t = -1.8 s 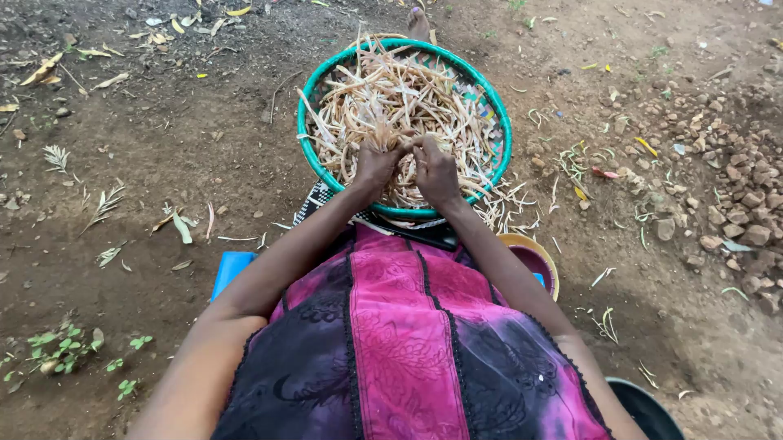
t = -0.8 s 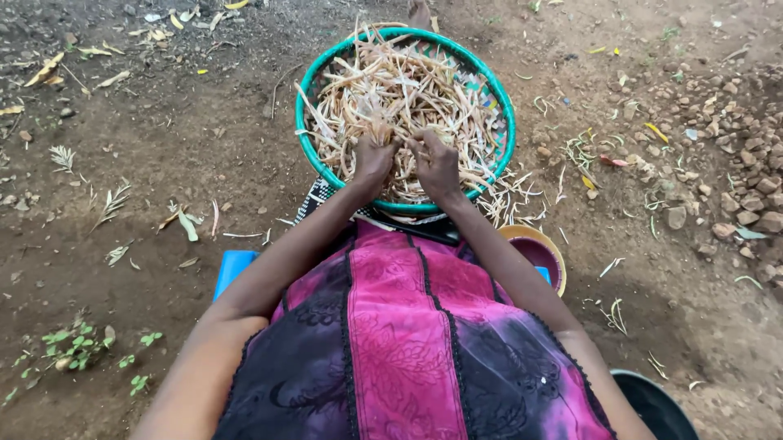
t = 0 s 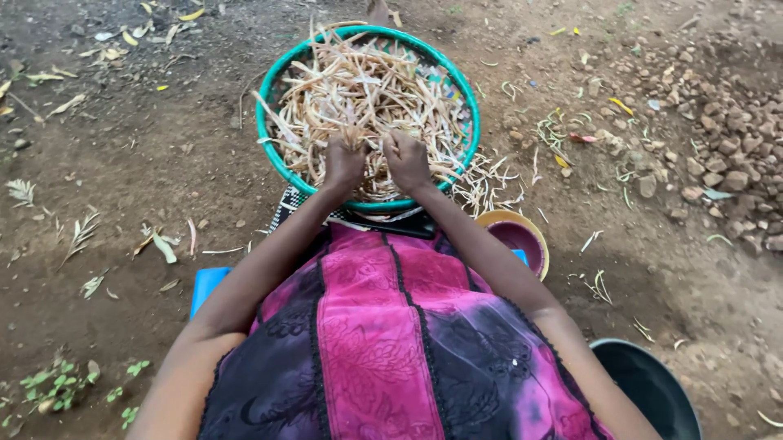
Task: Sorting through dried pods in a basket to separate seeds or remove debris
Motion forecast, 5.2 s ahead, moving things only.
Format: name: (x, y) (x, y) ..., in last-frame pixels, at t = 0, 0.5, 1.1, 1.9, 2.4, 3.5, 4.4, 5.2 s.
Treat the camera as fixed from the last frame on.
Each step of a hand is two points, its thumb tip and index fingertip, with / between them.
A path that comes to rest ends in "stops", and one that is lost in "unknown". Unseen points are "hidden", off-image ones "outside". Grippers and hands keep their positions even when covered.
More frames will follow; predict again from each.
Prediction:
bunch of dried pod husks: (349, 132) (336, 134) (345, 129) (343, 125) (357, 121) (587, 11) hidden hidden
left hand: (371, 142)/(370, 146) (357, 140)/(366, 130) (382, 133)/(371, 138) (372, 126)/(371, 132) (365, 123)/(354, 99) (387, 155)/(378, 134) (387, 137)/(383, 121) (347, 137)/(350, 107)
right hand: (387, 136)/(391, 149) (362, 152)/(371, 160) (383, 134)/(381, 142) (377, 124)/(373, 123) (364, 148)/(362, 138) (581, 22)/outside (387, 143)/(387, 146) (381, 130)/(389, 121)

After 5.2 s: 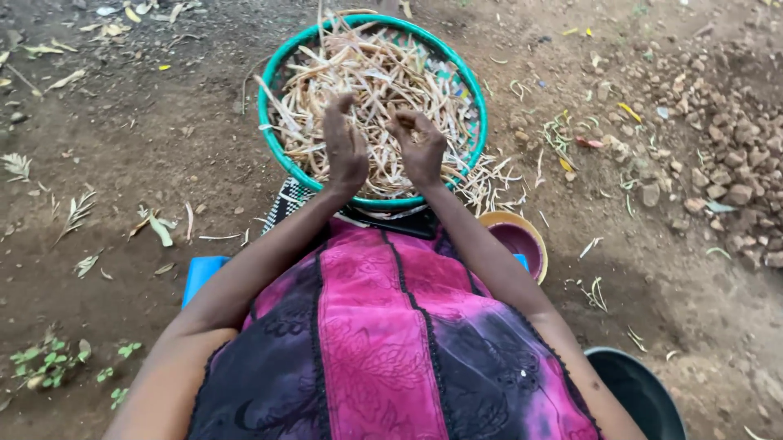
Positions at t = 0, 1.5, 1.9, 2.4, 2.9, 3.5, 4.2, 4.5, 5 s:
bunch of dried pod husks: hidden hidden hidden hidden (350, 126) (344, 117) (335, 121) (339, 118) (332, 120)
left hand: (351, 128)/(355, 98) (357, 116)/(365, 114) (346, 108)/(342, 100) (378, 120)/(373, 110) (342, 112)/(352, 110) (361, 109)/(360, 113) (353, 106)/(353, 124) (360, 112)/(343, 97) (350, 109)/(354, 122)
right hand: (385, 123)/(394, 114) (372, 131)/(378, 130) (372, 132)/(369, 135) (380, 128)/(374, 132) (428, 85)/(425, 82) (386, 108)/(384, 106) (429, 107)/(439, 106) (421, 81)/(420, 86) (353, 132)/(360, 129)

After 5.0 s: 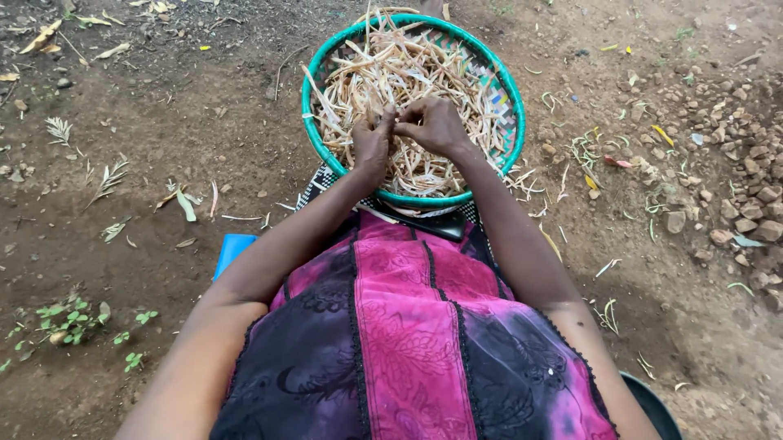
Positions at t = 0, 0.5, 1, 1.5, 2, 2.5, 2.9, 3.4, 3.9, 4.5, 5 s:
left hand: (391, 105)/(392, 119) (366, 109)/(383, 116) (389, 105)/(384, 118) (386, 103)/(373, 101) (375, 99)/(369, 120) (378, 98)/(393, 106) (374, 107)/(389, 115) (373, 96)/(388, 130) (391, 111)/(383, 121) (365, 95)/(385, 107) (389, 109)/(395, 107)
right hand: (391, 128)/(398, 126) (399, 112)/(410, 130) (420, 132)/(396, 139) (545, 41)/(635, 31) (434, 134)/(434, 118) (457, 71)/(456, 66) (408, 108)/(412, 116) (452, 96)/(445, 91) (401, 118)/(396, 101) (442, 81)/(436, 75) (420, 113)/(419, 110)

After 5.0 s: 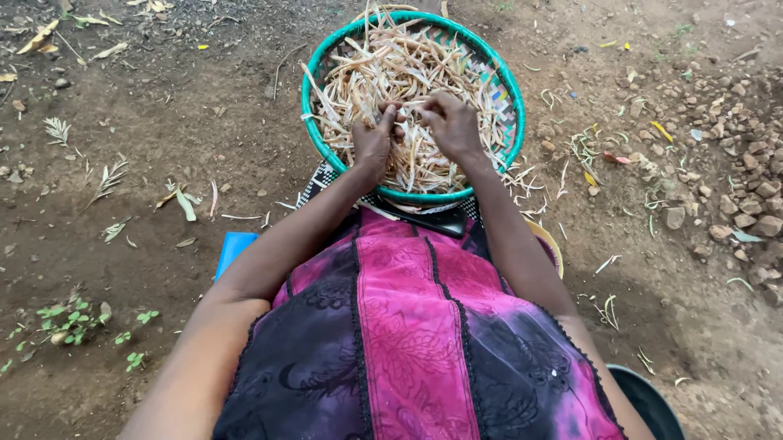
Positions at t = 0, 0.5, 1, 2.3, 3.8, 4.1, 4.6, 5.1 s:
left hand: (390, 108)/(396, 106) (379, 106)/(387, 106) (388, 108)/(393, 103) (379, 100)/(378, 106) (415, 110)/(401, 86) (388, 106)/(356, 99) (377, 100)/(391, 121) (385, 98)/(355, 99)
right hand: (421, 112)/(421, 109) (425, 130)/(423, 128) (418, 102)/(423, 104) (455, 108)/(452, 100) (437, 94)/(430, 78) (424, 117)/(419, 101) (409, 156)/(403, 127) (419, 121)/(413, 103)

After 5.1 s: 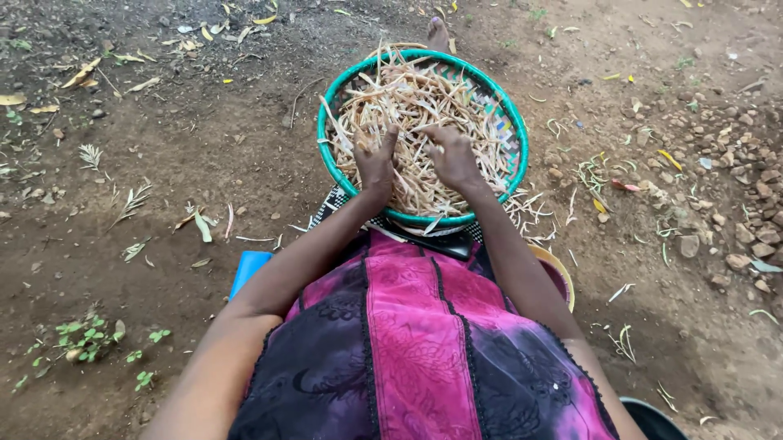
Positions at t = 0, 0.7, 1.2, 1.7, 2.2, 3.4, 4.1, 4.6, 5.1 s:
bunch of dried pod husks: (373, 137) (365, 138) (374, 139) (371, 134) (375, 140) (380, 142) (384, 142) (389, 139) (392, 143)
left hand: (393, 125)/(365, 126) (374, 120)/(347, 136) (388, 130)/(377, 130) (389, 134)/(378, 130) (390, 133)/(386, 130) (406, 137)/(393, 130) (416, 141)/(406, 138) (421, 152)/(414, 146) (426, 153)/(420, 147)
right hand: (425, 146)/(419, 129) (442, 202)/(430, 201) (438, 141)/(440, 130) (422, 158)/(416, 145) (477, 82)/(467, 82) (412, 146)/(412, 143) (410, 154)/(416, 149) (422, 153)/(419, 156) (428, 151)/(425, 155)

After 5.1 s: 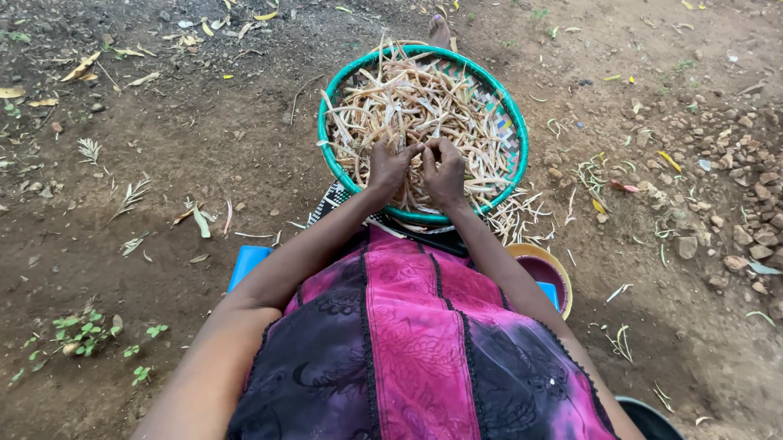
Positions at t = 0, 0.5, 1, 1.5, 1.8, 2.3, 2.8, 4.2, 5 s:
bunch of dried pod husks: (391, 137) (400, 137) (389, 134) (384, 136) (377, 135) (369, 131) (374, 126) (393, 138) (378, 132)
handful of dried pods: hidden hidden hidden hidden hidden hidden hidden (454, 133) (511, 116)
left hand: (425, 148)/(419, 141) (425, 153)/(420, 147) (415, 134)/(408, 138) (405, 128)/(401, 130) (394, 121)/(395, 132) (379, 123)/(361, 127) (395, 125)/(396, 121) (419, 136)/(421, 137) (394, 128)/(395, 123)
right hand: (427, 146)/(424, 149) (437, 142)/(434, 146) (410, 151)/(414, 144) (418, 149)/(424, 155) (429, 139)/(422, 148) (453, 167)/(450, 150) (439, 128)/(431, 119) (444, 112)/(441, 113) (502, 118)/(500, 111)

